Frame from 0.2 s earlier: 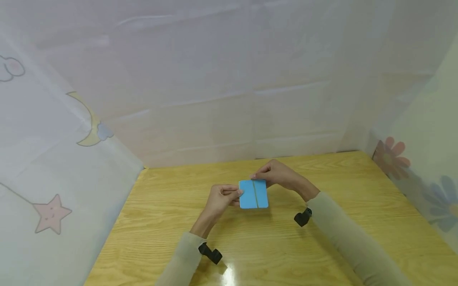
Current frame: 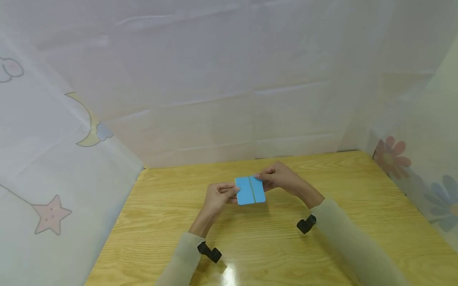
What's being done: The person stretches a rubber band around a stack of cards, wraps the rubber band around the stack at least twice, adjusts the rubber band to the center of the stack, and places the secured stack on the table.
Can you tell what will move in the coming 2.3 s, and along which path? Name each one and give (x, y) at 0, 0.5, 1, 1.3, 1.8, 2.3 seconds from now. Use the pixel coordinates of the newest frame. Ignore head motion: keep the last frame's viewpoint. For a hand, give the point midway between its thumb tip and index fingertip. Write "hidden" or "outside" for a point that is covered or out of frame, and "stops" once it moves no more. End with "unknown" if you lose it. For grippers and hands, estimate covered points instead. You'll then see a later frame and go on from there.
stack of blue cards: (250, 191) (244, 184) (246, 182) stops
yellow rubber band: (252, 190) (247, 183) (248, 181) stops
right hand: (259, 181) (262, 189) (259, 194) (260, 191) (257, 189) (257, 189)

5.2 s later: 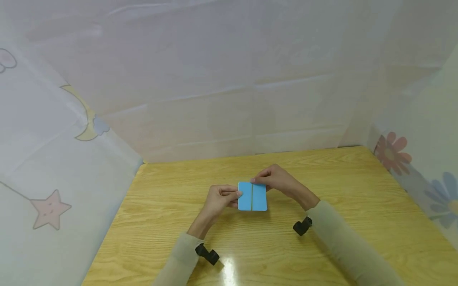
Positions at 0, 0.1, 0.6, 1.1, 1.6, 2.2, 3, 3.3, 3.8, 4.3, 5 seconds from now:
right hand: (256, 183) (256, 182) (254, 181) (256, 178) (262, 182) (264, 189) (263, 191) (263, 191) (263, 192) (265, 194) (266, 195)

